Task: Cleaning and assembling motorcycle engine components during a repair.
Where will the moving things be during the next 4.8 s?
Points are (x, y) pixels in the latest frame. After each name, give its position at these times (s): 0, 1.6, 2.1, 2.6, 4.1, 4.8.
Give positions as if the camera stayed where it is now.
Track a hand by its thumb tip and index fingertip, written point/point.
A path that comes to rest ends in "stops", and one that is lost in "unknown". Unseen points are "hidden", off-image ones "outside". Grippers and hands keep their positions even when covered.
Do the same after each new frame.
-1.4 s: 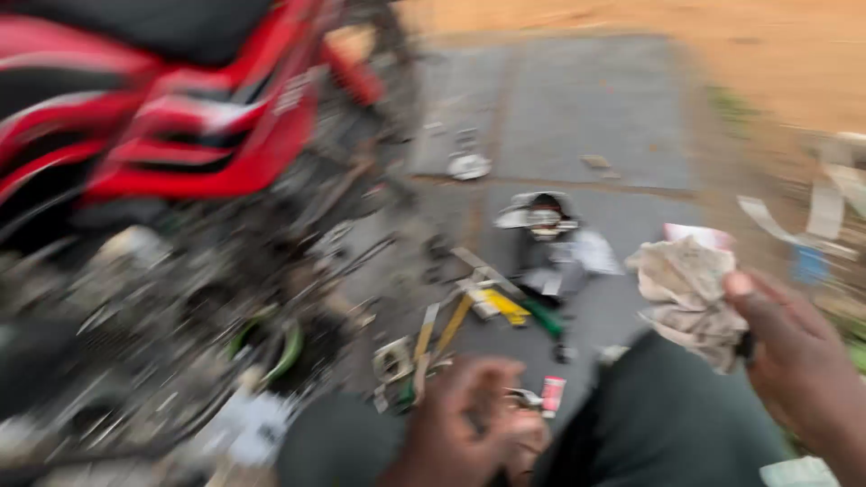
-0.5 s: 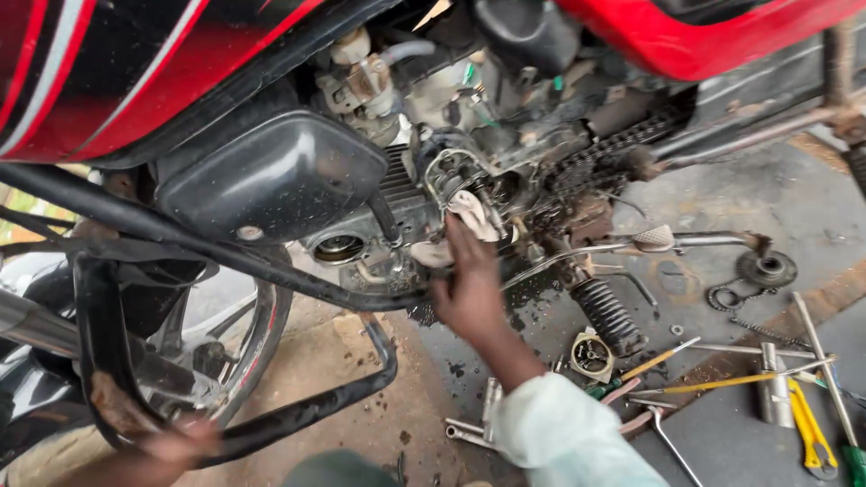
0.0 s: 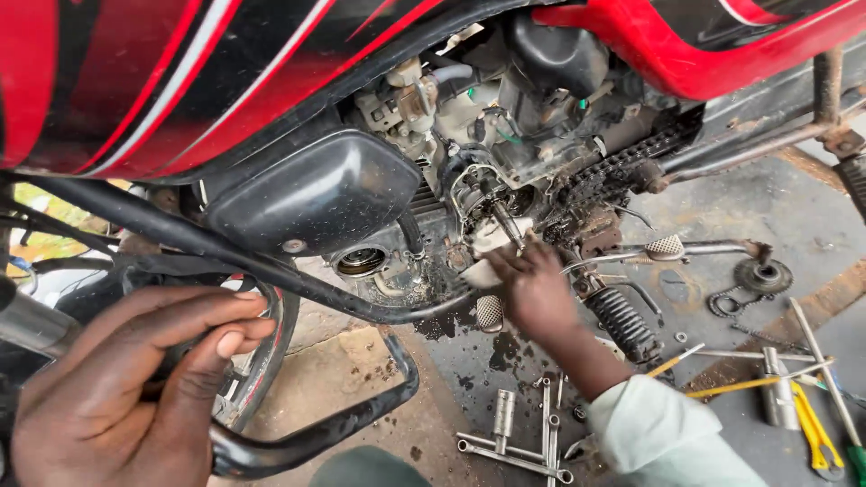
dirty white cloth rag: (492, 246) (541, 231) (469, 249) (469, 254) (528, 248) (486, 234)
left hand: (242, 322)/(249, 299) (245, 308)/(255, 293) (239, 301)/(249, 294) (242, 308)/(252, 300) (234, 319)/(250, 307) (220, 308)/(237, 293)
right hand: (513, 286)/(496, 247) (505, 278)/(513, 252) (484, 257)/(473, 238) (479, 244)/(489, 219) (537, 245)/(533, 230) (490, 263)/(493, 237)

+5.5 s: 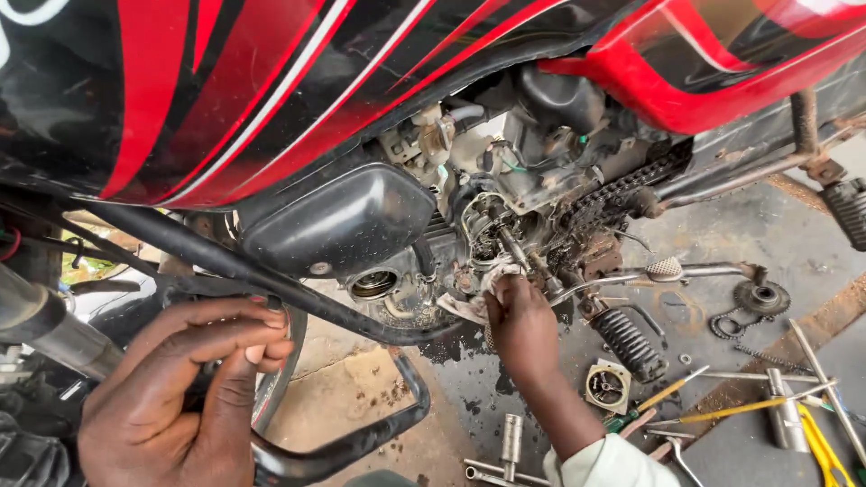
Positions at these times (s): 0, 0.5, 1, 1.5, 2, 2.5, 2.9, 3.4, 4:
dirty white cloth rag: (476, 298) (482, 266) (486, 253) (466, 280) (459, 272) (460, 295) (532, 244) (533, 244) (669, 294)
small dark toothed gear: hidden hidden hidden hidden hidden (207, 383) (203, 376) (201, 366) (194, 381)
left hand: (256, 338)/(271, 331) (259, 341)/(270, 334) (246, 333)/(261, 327) (251, 337)/(263, 328) (261, 336)/(272, 326) (260, 335)/(273, 325) (251, 335)/(268, 325) (251, 325)/(265, 311) (233, 357)/(233, 303)
right hand: (495, 295)/(506, 280) (478, 298)/(492, 246) (475, 300)/(492, 242) (479, 277)/(485, 244) (486, 266)/(485, 244) (487, 296)/(486, 271) (546, 288)/(554, 284) (532, 285)/(540, 288) (741, 276)/(717, 275)

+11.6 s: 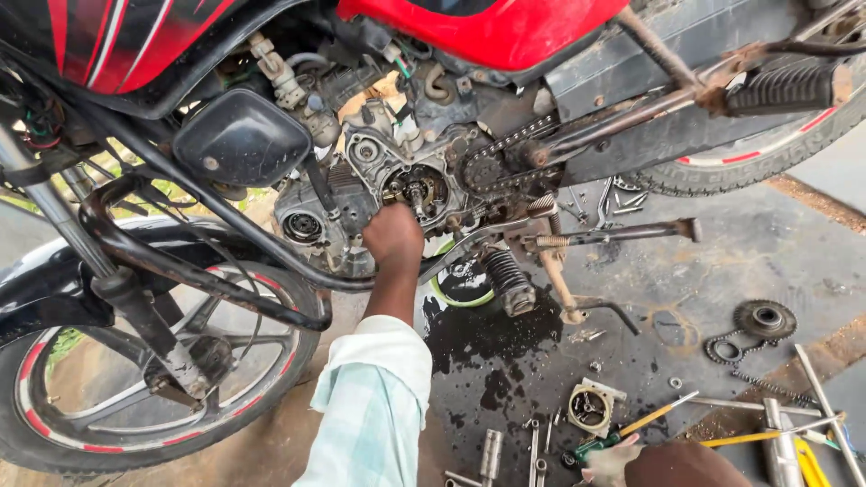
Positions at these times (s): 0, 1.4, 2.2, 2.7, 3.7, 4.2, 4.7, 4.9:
dirty white cloth rag: (609, 464) hidden (593, 471) (479, 370) (499, 434) (525, 452) (552, 427) (554, 449)
thin steel spindle shaft: hidden (399, 233) (491, 384) hidden hidden hidden (506, 406) (508, 407)
left hand: (399, 216)/(404, 223) (401, 227)/(397, 226) (454, 396)/(459, 397) (487, 429)/(494, 428) (476, 418)/(476, 437) (486, 424)/(483, 436) (474, 404)/(469, 438) (478, 414)/(485, 417)

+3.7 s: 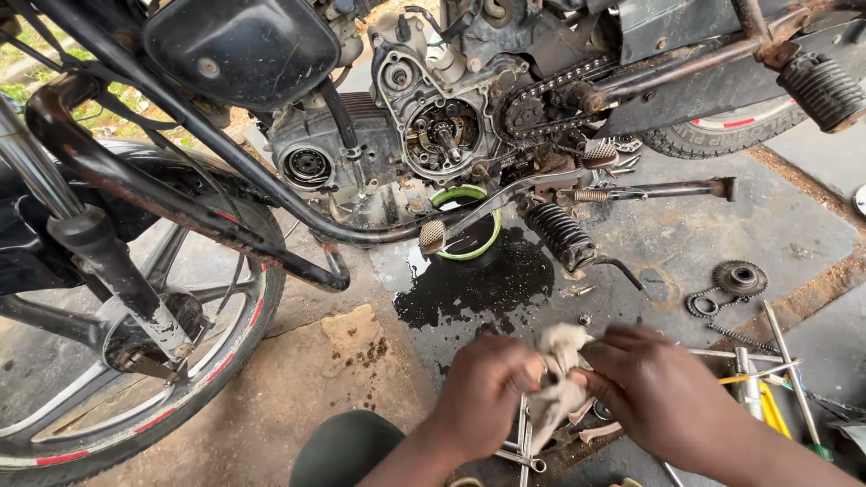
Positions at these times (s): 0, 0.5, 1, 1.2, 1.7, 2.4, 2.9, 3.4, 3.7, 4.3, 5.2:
dirty white cloth rag: (558, 379) (571, 397) (610, 369) (609, 392) (636, 338) (545, 358) (551, 343) (530, 387) (528, 381) (541, 359) (558, 365)
thin steel spindle shaft: hidden hidden (563, 350) (563, 352) (505, 315) (600, 342) (577, 349) (564, 355) (570, 368) (583, 356) hidden
left hand: (529, 365)/(526, 384) (542, 370)/(534, 383) (529, 349)/(520, 386) (532, 360)/(535, 363) (512, 337)/(519, 338) (555, 347)/(559, 339) (515, 332)/(528, 325) (526, 359)/(537, 346) (528, 352)/(538, 335) (540, 338)/(550, 326) (616, 395)/(618, 379)
right hand: (579, 386)/(588, 375) (588, 388)/(602, 392) (628, 363)/(614, 324) (598, 367)/(625, 353) (637, 337)/(625, 330) (625, 362)/(612, 345) (625, 368)/(612, 352) (597, 368)/(590, 362) (596, 386)/(593, 366) (611, 371)/(597, 355) (639, 287)/(644, 283)

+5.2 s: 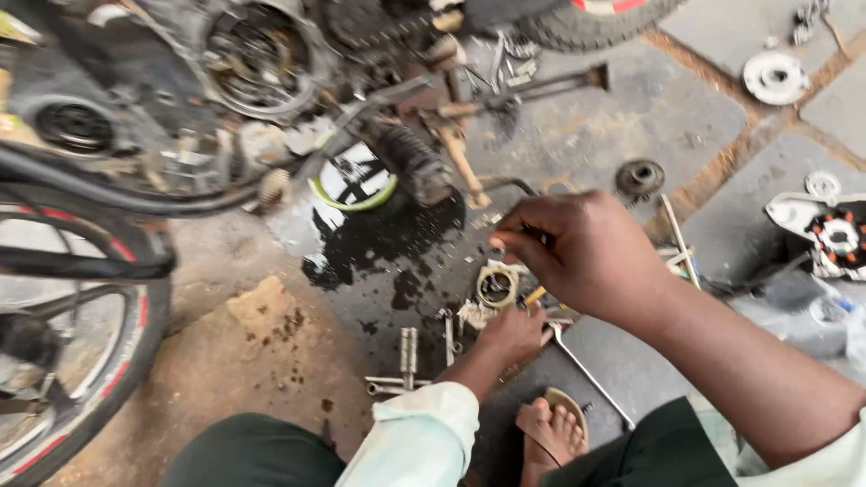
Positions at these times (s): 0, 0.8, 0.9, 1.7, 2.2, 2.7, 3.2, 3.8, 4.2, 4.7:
dirty white cloth rag: (476, 315) outside outside outside (279, 485) (324, 460) outside (316, 439) (340, 485) (375, 401)
small dark toothed gear: hidden (353, 388) (341, 405) (358, 426) (411, 369) (405, 373) (414, 362) (422, 372) (419, 366) (417, 365)
thin steel spindle shaft: hidden (398, 388) (364, 421) (363, 438) (426, 375) (415, 376) (422, 366) (431, 376) (430, 371) (429, 369)
left hand: (534, 335)/(536, 318) (335, 453)/(367, 344) (320, 470)/(349, 357) (330, 474)/(363, 385) outside/(316, 382) (360, 386)/(365, 345) (177, 459)/(237, 399) (371, 447)/(367, 377) (318, 367)/(370, 384) (374, 402)/(390, 412)
right hand: (497, 244)/(505, 237) (446, 400)/(418, 374) (413, 437)/(384, 425) (385, 457)/(369, 420) (427, 368)/(433, 398) (421, 375)/(426, 373) (421, 367)/(437, 364) (431, 374)/(440, 388) (437, 387)/(432, 388) (437, 385)/(431, 385)

